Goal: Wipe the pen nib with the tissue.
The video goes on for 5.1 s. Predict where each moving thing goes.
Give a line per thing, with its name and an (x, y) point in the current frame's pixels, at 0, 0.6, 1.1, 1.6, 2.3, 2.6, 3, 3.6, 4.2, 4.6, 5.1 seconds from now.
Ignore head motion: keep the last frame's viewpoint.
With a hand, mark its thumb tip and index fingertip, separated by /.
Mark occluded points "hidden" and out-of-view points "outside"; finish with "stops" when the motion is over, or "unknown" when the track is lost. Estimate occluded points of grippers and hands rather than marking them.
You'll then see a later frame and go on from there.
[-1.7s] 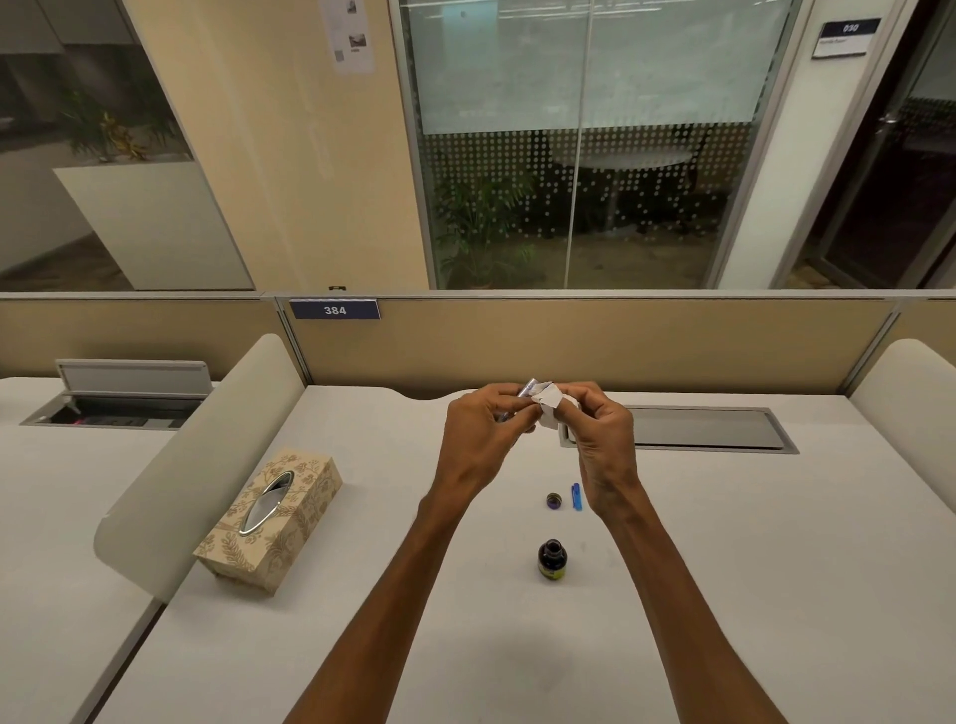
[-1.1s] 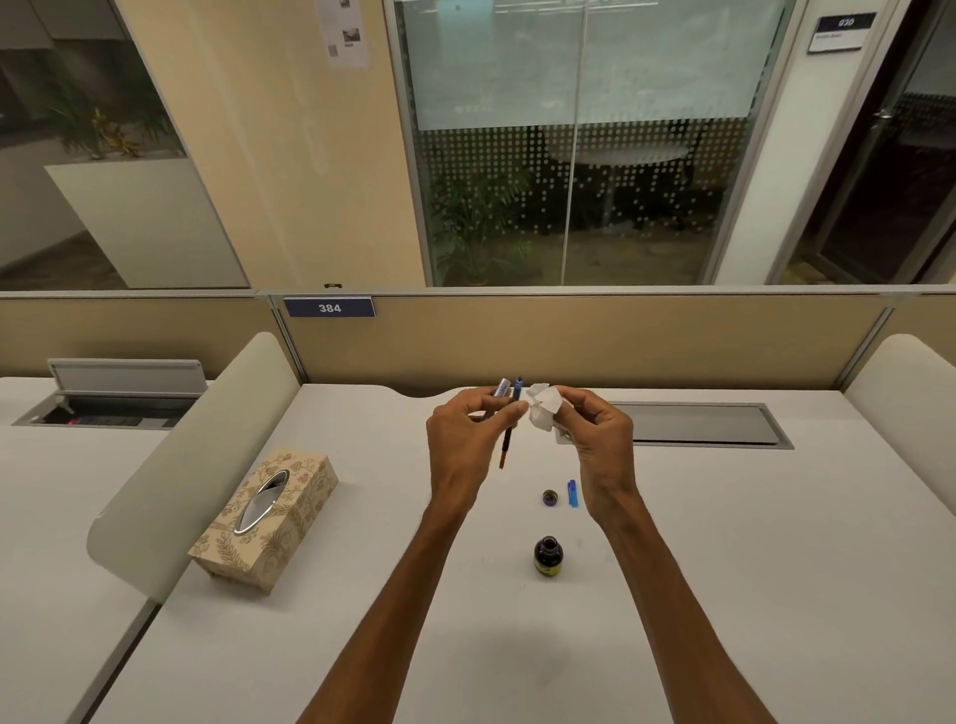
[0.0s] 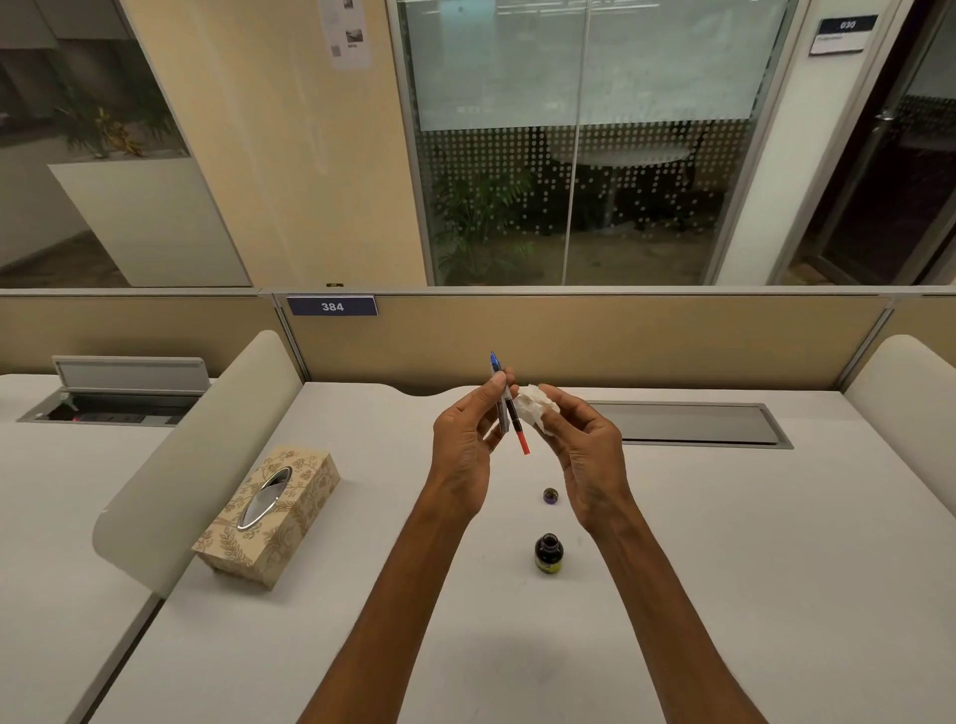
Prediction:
crumpled white tissue: (533, 406) (546, 394) (516, 425) (511, 434) (503, 441) (484, 435) (484, 438) (498, 437) (515, 443) stops
blue fountain pen with ink converter: (511, 408) (524, 428) (521, 390) (528, 399) (528, 410) (499, 393) (497, 393) (508, 392) (527, 397) stops
silver pen barrel: (503, 415) (516, 389) (500, 405) (509, 411) (529, 407) (536, 401) (554, 422) (560, 421) (556, 408) (546, 407) (546, 404)
left hand: (503, 383)/(520, 385) (538, 403)/(529, 397) (517, 372)/(523, 367) (527, 379)/(530, 379) (515, 387)/(534, 382) (486, 383)/(499, 376) (478, 385)/(488, 380) (493, 385)/(499, 380) (516, 395)/(519, 390) stops
right hand: (542, 409)/(543, 388) (552, 394)/(547, 378) (530, 423)/(528, 410) (503, 428)/(532, 406) (528, 414)/(525, 400) (554, 419)/(550, 409) (578, 434)/(569, 429) (584, 431)/(574, 426) (577, 420)/(579, 410) (566, 422)/(569, 413) (564, 422)/(570, 410)

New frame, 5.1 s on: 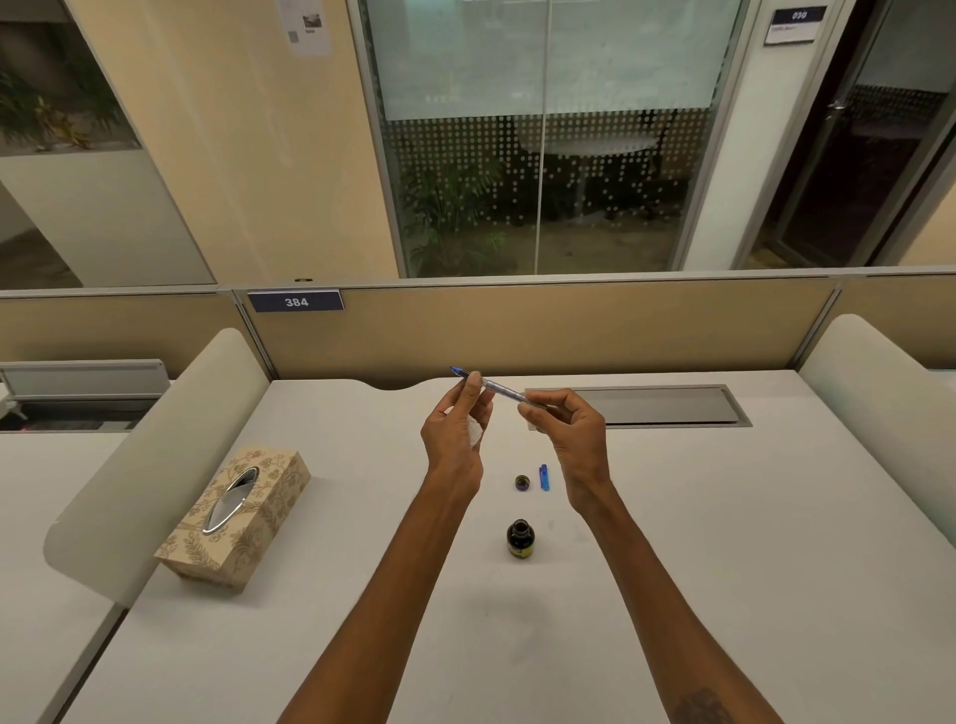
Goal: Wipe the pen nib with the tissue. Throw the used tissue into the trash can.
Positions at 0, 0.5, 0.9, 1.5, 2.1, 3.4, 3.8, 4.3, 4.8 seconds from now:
crumpled white tissue: (475, 431) (485, 434) (481, 433) (482, 433) (481, 432) (491, 447) (492, 478) (482, 514) (481, 519)
blue fountain pen with ink converter: (484, 382) (494, 385) (489, 384) (491, 383) (492, 383) (509, 400) (552, 461) (556, 529) (554, 536)
silver pen barrel: (508, 391) (521, 402) (514, 399) (509, 394) (511, 398) (519, 415) (555, 493) (560, 549) (558, 556)
left hand: (477, 383)/(480, 379) (489, 386)/(491, 380) (485, 386)/(489, 379) (486, 383)/(490, 380) (487, 384)/(490, 381) (510, 404)/(509, 400) (508, 439)/(502, 432) (499, 477)/(494, 468) (497, 481)/(494, 472)
right hand: (526, 408)/(531, 396) (551, 387)/(523, 425) (535, 396)/(515, 422) (524, 396)/(532, 382) (522, 394)/(545, 369) (522, 417)/(522, 411) (552, 474)/(553, 487) (560, 553)/(557, 556) (560, 557)/(557, 564)

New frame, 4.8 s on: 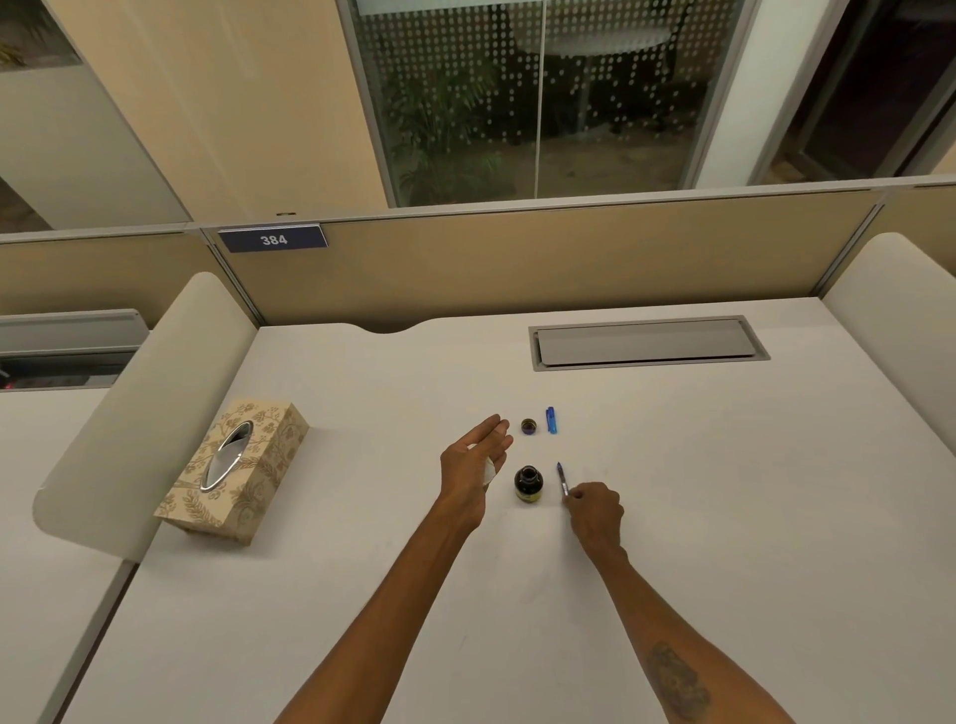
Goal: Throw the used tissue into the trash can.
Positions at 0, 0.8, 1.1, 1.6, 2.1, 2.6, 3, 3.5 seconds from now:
crumpled white tissue: (488, 472) (494, 473) (498, 454) (517, 435) (561, 415) (522, 442) (456, 477) (292, 665)
left hand: (504, 432)/(500, 422) (510, 429)/(505, 420) (500, 402)/(507, 406) (495, 386)/(530, 385) (555, 418)/(548, 395) (514, 445)/(513, 430) (450, 494)/(443, 470) (281, 676)/(273, 636)
right hand: (569, 501)/(566, 508) (585, 464)/(583, 466) (527, 435)/(519, 425) (530, 431)/(522, 412) (566, 419)/(568, 417) (526, 446)/(523, 438) (461, 476)/(458, 476) (280, 687)/(291, 659)

